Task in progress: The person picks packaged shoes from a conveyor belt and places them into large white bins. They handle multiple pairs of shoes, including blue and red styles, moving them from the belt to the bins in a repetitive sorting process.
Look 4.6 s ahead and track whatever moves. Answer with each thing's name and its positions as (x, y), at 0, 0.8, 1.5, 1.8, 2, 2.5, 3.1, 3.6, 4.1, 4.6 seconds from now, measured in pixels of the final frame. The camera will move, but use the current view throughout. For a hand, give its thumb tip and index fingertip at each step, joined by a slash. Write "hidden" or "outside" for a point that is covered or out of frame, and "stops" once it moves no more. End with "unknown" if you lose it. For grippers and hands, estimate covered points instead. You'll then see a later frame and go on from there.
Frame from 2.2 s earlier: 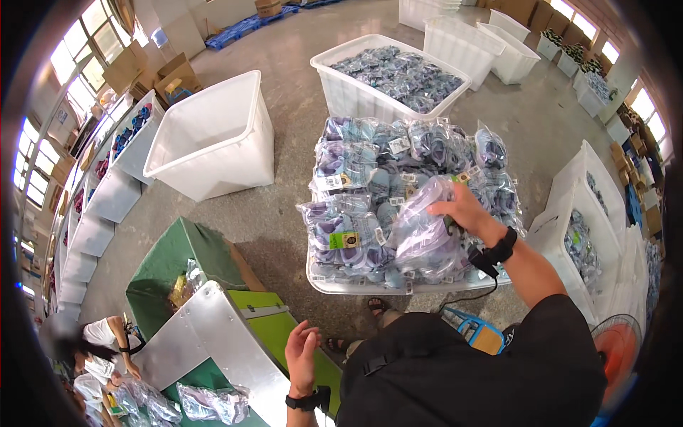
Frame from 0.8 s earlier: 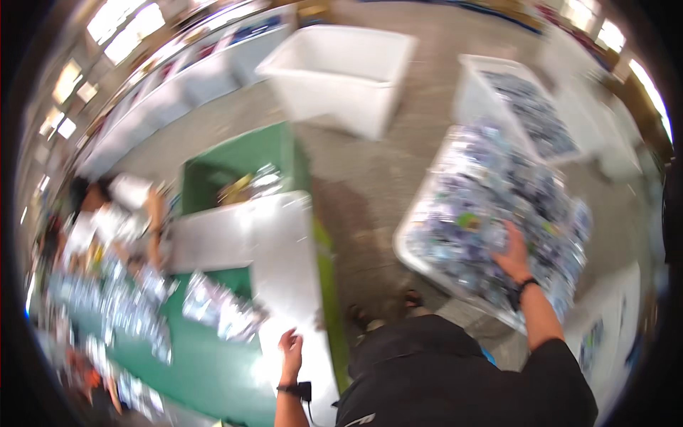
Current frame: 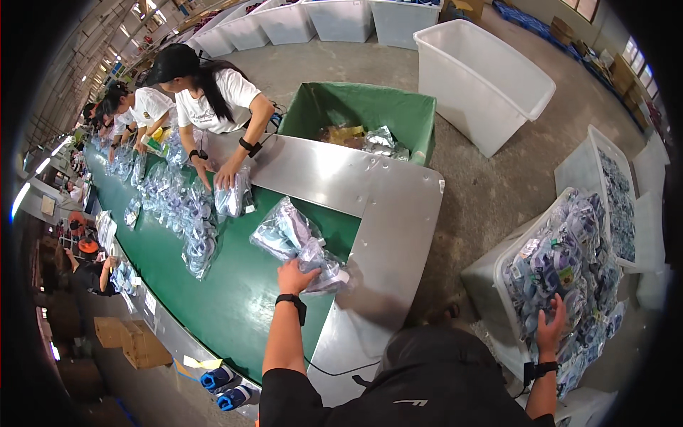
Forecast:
bagged purple shoes with green tag: (323, 269) (346, 321) (452, 292) (545, 286) (592, 278) (595, 274) (585, 273) hidden hidden hidden
bagged purple shoes with white label: (284, 230) (284, 230) (284, 230) (284, 230) (284, 230) (284, 230) (284, 230) (284, 230) (323, 246) (316, 243)
left hand: (316, 275)/(295, 257) (338, 347)/(319, 339) (418, 303)/(415, 283) (476, 302)/(477, 291) (454, 292)/(454, 285) (420, 315)/(413, 303) (376, 324)/(369, 316) (316, 317)/(312, 318) (302, 254)/(299, 262) (325, 260)/(294, 258)
right hand: (543, 313)/(557, 294) (490, 286)/(489, 267) (467, 292)/(464, 268) (557, 280)/(552, 260) (608, 277)/(601, 272) (588, 291)/(581, 291) (580, 278)/(584, 275) (593, 290)/(601, 283) (571, 283)/(581, 264) (541, 273)/(544, 249)

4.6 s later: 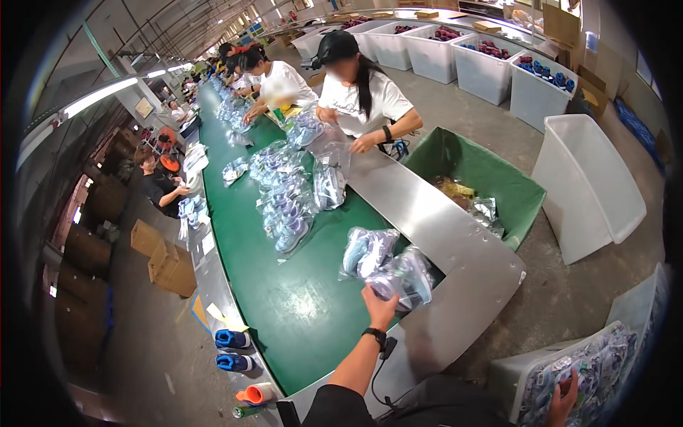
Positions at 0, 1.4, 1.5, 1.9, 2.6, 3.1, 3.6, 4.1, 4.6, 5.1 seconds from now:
bagged purple shoes with white label: (402, 279) (535, 367) (542, 376) (568, 410) hidden (613, 387) stops
bagged pair of lilac and blue shoes: (368, 252) (368, 252) (368, 252) (368, 252) (368, 252) (368, 252) (401, 285) (404, 289) (408, 342) (457, 347)
left hand: (396, 295)/(371, 280) (507, 351)/(510, 345) (518, 361)/(520, 354) (563, 389)/(558, 381) (505, 368)/(502, 361) (463, 359)/(457, 353) (383, 294)/(371, 284) (392, 293)/(381, 287) (368, 338)/(367, 324) (420, 349)/(425, 323)
right hand: (560, 388)/(574, 368) (537, 380)/(553, 357) (546, 387)/(566, 361) (580, 415)/(602, 395) unknown

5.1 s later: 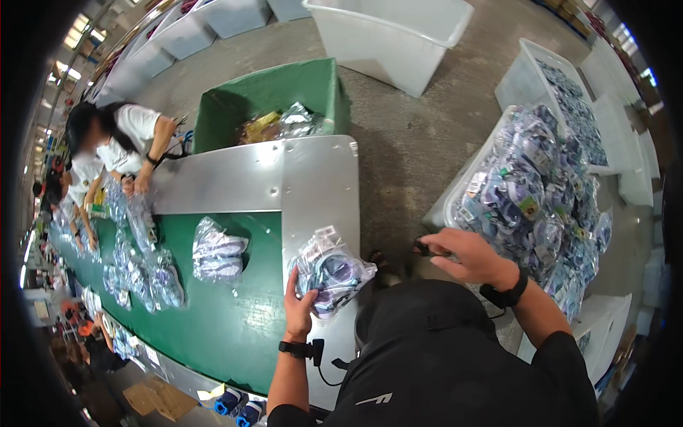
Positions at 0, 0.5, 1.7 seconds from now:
bagged pair of lilac and blue shoes: (331, 272) (478, 270) (595, 190)
left hand: (315, 293)/(300, 268) (429, 248)/(438, 235) (383, 287)/(373, 277)
right hand: (439, 263)/(427, 241) (489, 274)/(486, 251) (584, 200)/(589, 195)

